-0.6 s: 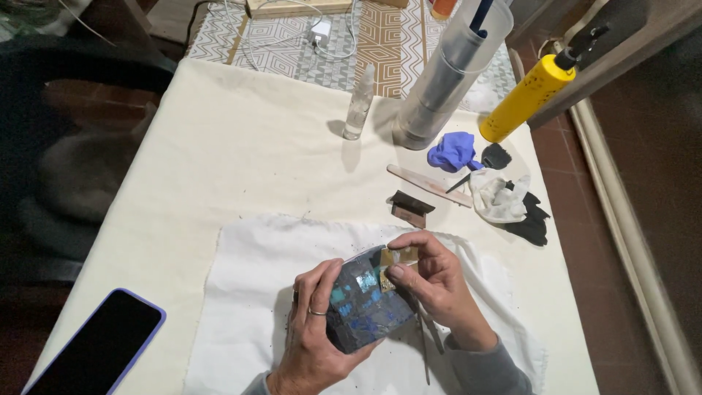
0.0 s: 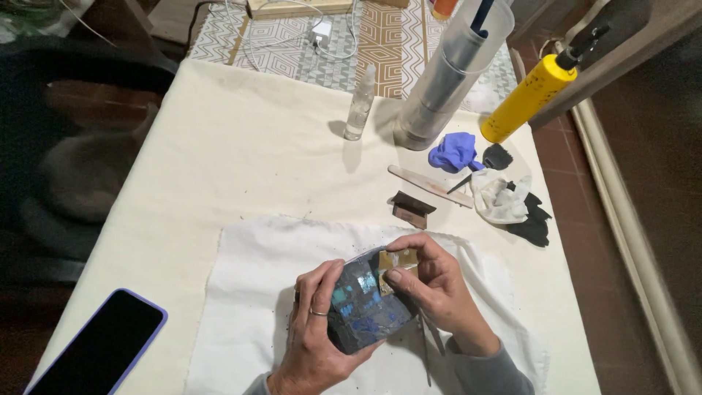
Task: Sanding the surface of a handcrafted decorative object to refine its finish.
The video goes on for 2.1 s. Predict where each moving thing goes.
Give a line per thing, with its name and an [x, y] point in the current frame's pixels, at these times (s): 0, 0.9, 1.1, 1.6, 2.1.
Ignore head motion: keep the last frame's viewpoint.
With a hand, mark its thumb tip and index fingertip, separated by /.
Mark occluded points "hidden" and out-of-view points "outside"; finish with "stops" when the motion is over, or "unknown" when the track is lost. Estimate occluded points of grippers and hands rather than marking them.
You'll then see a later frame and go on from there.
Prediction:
right hand: [391, 276]/[389, 249] [386, 281]/[384, 254] [385, 287]/[381, 263] [393, 276]/[389, 253] [378, 287]/[375, 260]

